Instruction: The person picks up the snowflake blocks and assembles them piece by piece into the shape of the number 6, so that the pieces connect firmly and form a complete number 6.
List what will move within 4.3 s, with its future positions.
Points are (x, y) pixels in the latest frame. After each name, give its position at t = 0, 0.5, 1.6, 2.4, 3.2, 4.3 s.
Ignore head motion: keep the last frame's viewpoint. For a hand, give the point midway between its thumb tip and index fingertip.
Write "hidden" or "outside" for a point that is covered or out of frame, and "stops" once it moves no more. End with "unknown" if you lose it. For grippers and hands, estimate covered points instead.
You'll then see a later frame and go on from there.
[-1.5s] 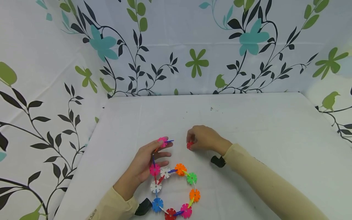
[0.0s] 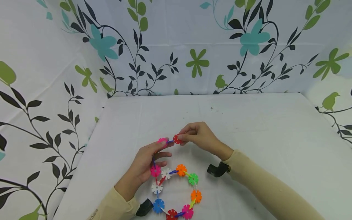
orange snowflake block: hidden hidden hidden (182, 166) (188, 160) (183, 135)
right hand: (175, 137) (174, 138) (181, 167) (179, 167) (185, 157) (183, 136)

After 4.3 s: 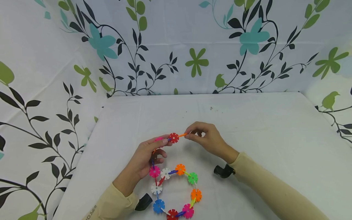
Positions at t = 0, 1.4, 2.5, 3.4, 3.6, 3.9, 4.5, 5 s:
multicolored snowflake block assembly: (166, 174) (177, 177) (175, 177) (177, 177) (178, 176) (181, 174) (188, 164) (188, 164)
red snowflake block: (174, 138) (178, 143) (180, 143) (181, 143) (183, 142) (189, 140) (199, 136) (200, 140)
orange snowflake block: (183, 135) (179, 140) (188, 137) (188, 140) (190, 140) (196, 138) (205, 137) (206, 141)
left hand: (166, 138) (176, 141) (172, 140) (175, 141) (177, 140) (182, 139) (186, 132) (186, 152)
right hand: (182, 136) (180, 141) (187, 137) (186, 142) (188, 141) (195, 139) (204, 138) (206, 141)

